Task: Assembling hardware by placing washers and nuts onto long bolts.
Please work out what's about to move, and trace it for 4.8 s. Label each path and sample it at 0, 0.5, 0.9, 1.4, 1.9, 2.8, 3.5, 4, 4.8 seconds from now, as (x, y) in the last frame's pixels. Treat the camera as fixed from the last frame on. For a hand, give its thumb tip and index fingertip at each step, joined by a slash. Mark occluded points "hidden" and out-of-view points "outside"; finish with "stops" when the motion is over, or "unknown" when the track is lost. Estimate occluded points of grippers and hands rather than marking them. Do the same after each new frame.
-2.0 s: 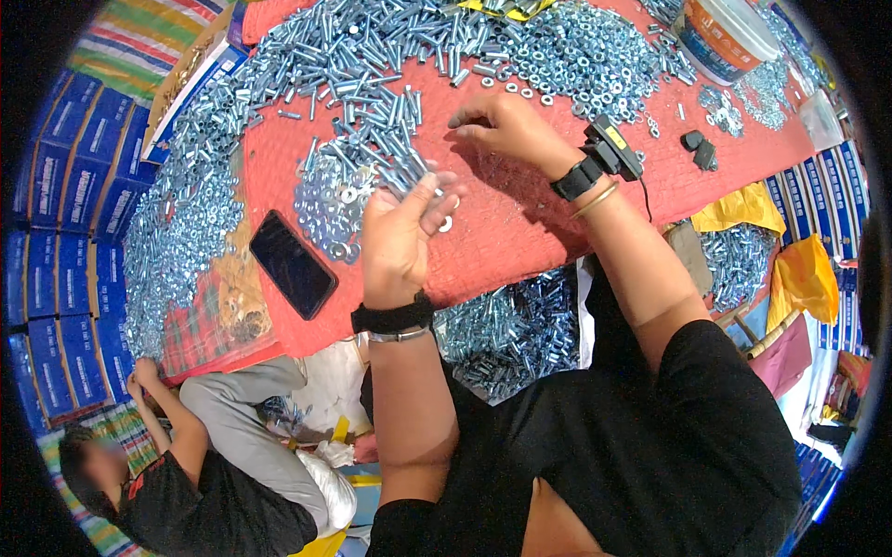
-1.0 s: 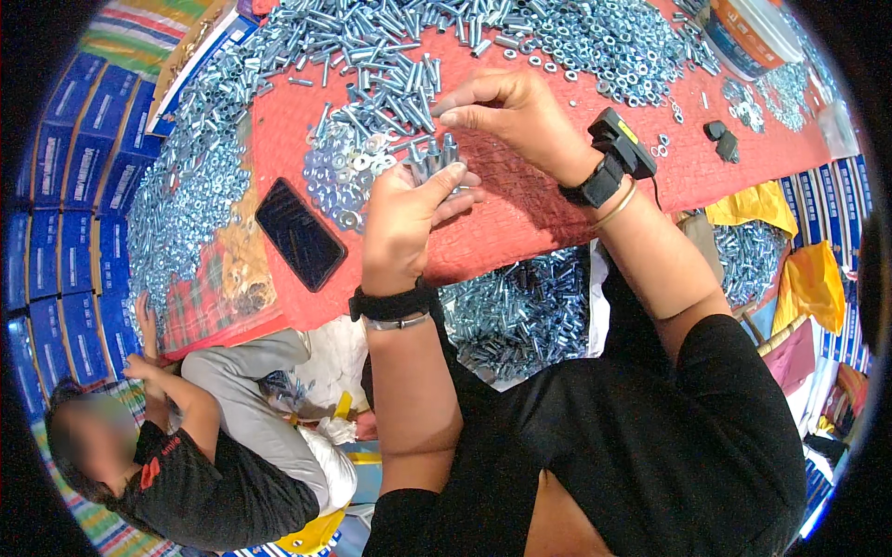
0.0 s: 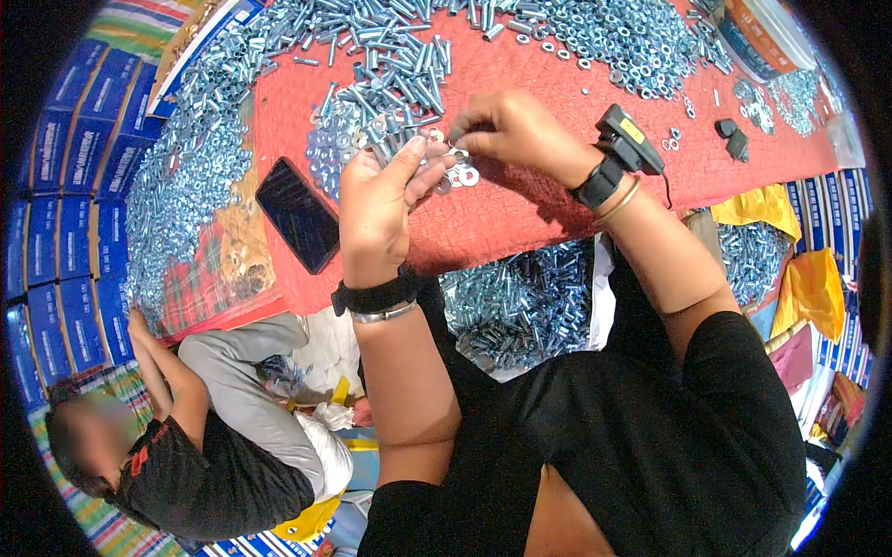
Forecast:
bunch of long steel bolts: (394, 145) (434, 138) (456, 130) (456, 129) (477, 134) (410, 171) (412, 136) (420, 120) (443, 121)
left hand: (419, 138)/(424, 136) (456, 143)/(459, 138) (482, 141)/(482, 121) (480, 141)/(483, 122) (476, 139)/(478, 127) (395, 170)/(411, 156) (403, 142)/(408, 116) (434, 128)/(441, 119) (456, 130)/(468, 121)
right hand: (465, 147)/(457, 132) (468, 100)/(462, 96) (488, 121)/(486, 107) (487, 138)/(488, 116) (545, 38)/(546, 30) (777, 106)/(802, 106) (809, 112)/(815, 111) (733, 78)/(719, 73) (543, 124)/(548, 109)

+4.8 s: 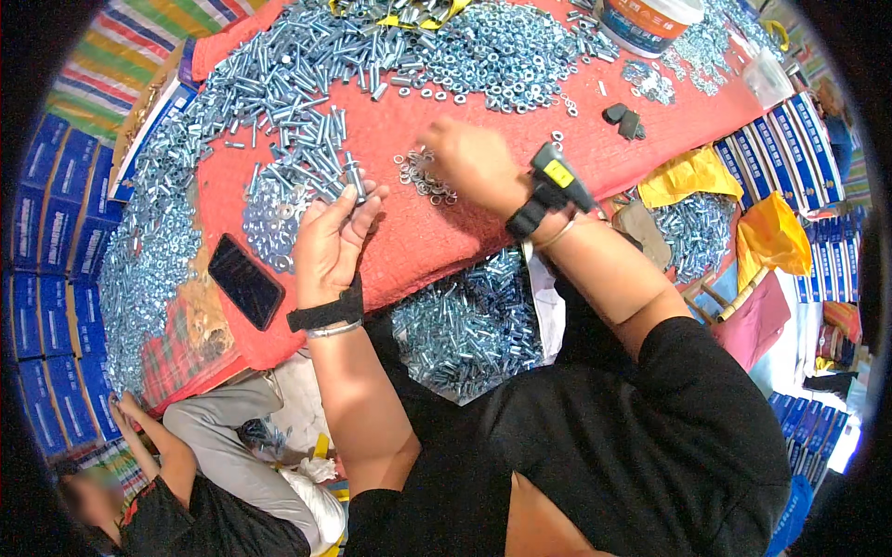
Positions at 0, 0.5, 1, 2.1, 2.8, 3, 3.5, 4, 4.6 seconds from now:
bunch of long steel bolts: (339, 184) (353, 173) (349, 179) (393, 189) (393, 191) (390, 186) (389, 189) (379, 188) (379, 192)
left hand: (350, 189)/(360, 179) (363, 178)/(375, 171) (363, 180)/(370, 182) (408, 197)/(409, 196) (407, 200)/(409, 197) (405, 193)/(406, 191) (407, 194)/(405, 195) (395, 195)/(394, 192) (393, 199)/(391, 196)
right hand: (431, 165)/(434, 150) (466, 100)/(460, 100) (474, 138)/(471, 127) (434, 167)/(421, 157) (429, 175)/(412, 165) (424, 174)/(409, 162) (408, 164)/(424, 165) (413, 138)/(425, 174) (416, 133)/(426, 180)

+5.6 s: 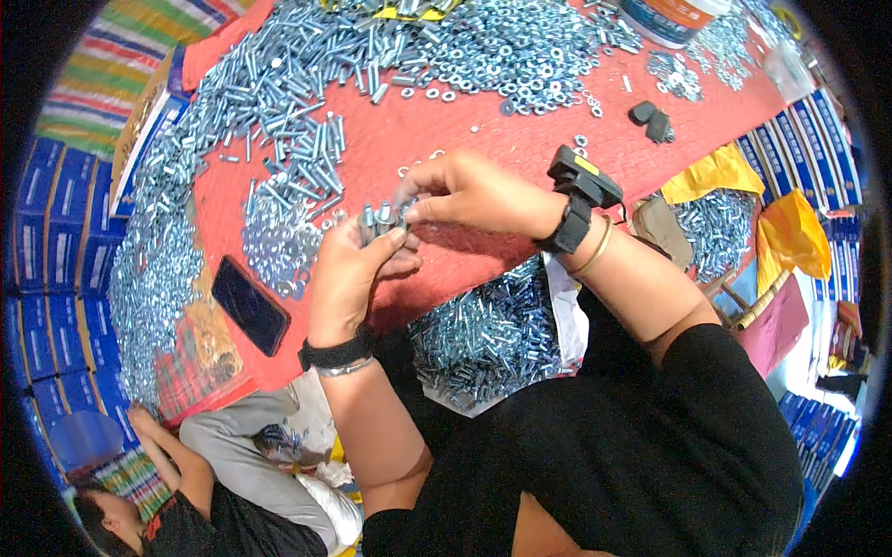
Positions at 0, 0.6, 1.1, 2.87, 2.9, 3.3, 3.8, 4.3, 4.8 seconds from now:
bunch of long steel bolts: (383, 221) (351, 205) (356, 208) (359, 203) (356, 205) (360, 209) (369, 206) stops
left hand: (398, 227)/(400, 221) (376, 209)/(381, 199) (375, 210)/(384, 204) (376, 209)/(384, 205) (375, 211)/(382, 207) (376, 212)/(382, 207) (388, 211)/(396, 204) stops
right hand: (413, 212)/(405, 207) (498, 117)/(490, 106) (489, 130)/(484, 122) (471, 148)/(471, 142) (469, 149)/(469, 143) (623, 80)/(622, 81) (476, 128)/(470, 118) (496, 125)/(487, 116) (493, 139)/(489, 128)

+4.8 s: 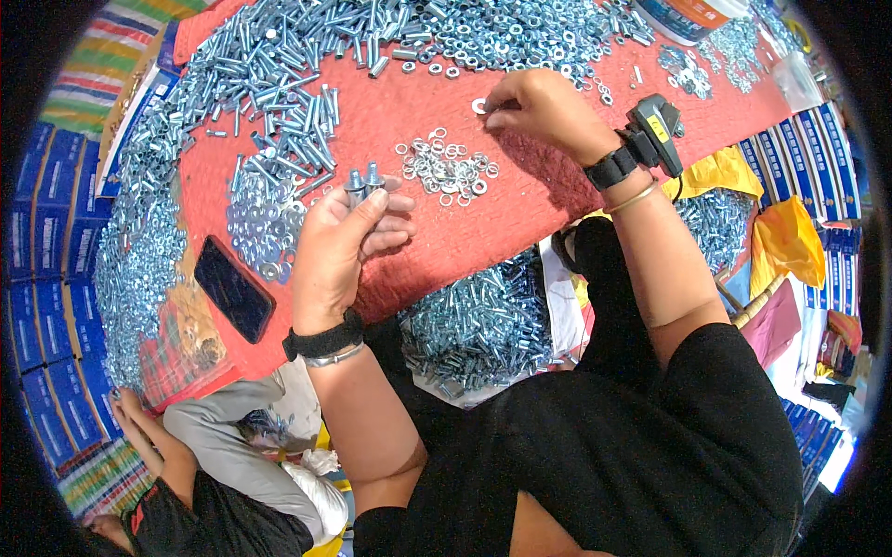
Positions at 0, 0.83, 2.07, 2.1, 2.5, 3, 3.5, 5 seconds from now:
bunch of long steel bolts: (364, 187) (386, 187) (401, 199) (401, 199) (402, 197) (400, 195) (394, 194) (388, 196)
left hand: (380, 190)/(392, 186) (401, 191)/(410, 193) (418, 206)/(425, 202) (420, 208)/(426, 204) (418, 208)/(425, 203) (419, 207)/(422, 206) (413, 205)/(418, 208) (403, 210)/(410, 207)
right hand: (495, 121)/(491, 109) (424, 152)/(418, 142) (426, 178)/(383, 137) (428, 177)/(382, 139) (408, 177)/(413, 183) (425, 189)/(406, 183) (408, 152)/(408, 160) (411, 153)/(423, 184)

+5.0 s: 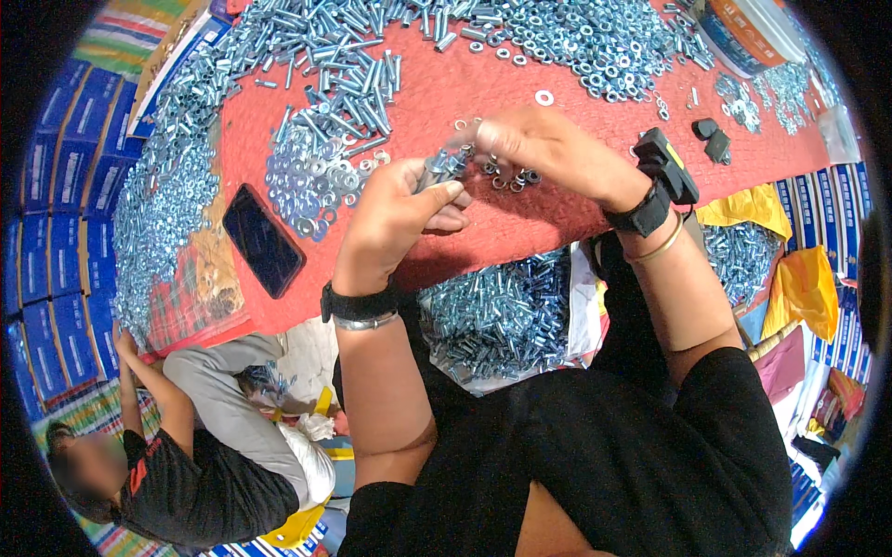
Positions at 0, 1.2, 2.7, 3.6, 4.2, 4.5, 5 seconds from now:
bunch of long steel bolts: (442, 168) (388, 156) (428, 162) (454, 168) (424, 153) (423, 160) (416, 157)
left hand: (455, 185)/(462, 184) (409, 162)/(422, 153) (442, 167)/(451, 165) (475, 181)/(482, 179) (396, 132)/(407, 131) (395, 137)/(397, 135) (380, 139)/(385, 135)
right hand: (480, 128)/(481, 163) (512, 105)/(514, 97) (505, 136)/(501, 121) (480, 164)/(463, 151) (438, 157)/(426, 139) (437, 149)/(449, 141) (455, 108)/(449, 150)

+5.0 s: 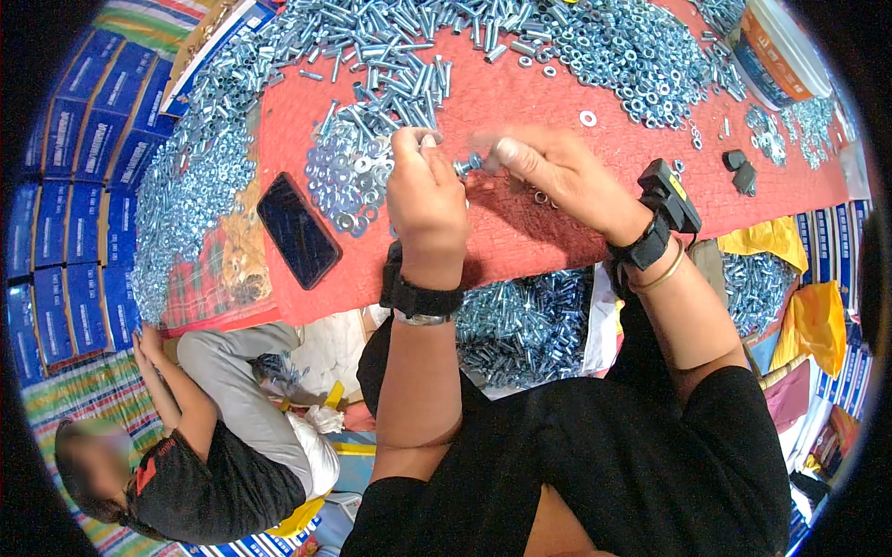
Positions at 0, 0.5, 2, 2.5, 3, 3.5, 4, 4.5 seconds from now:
bunch of long steel bolts: hidden hidden (435, 83) (462, 143) (488, 146) (469, 141) stops
left hand: (431, 142)/(435, 139) (413, 150)/(418, 149) (472, 180)/(477, 187) (429, 131)/(469, 130) (473, 140)/(489, 124) (456, 132)/(459, 113) (459, 131)/(473, 118) (465, 139)/(466, 123)
right hand: (513, 122)/(500, 161) (486, 160)/(480, 188) (448, 87)/(439, 75) (487, 152)/(471, 135) (489, 109)/(483, 97) (483, 119)/(476, 118) (527, 41)/(537, 37) (524, 69)/(521, 55)

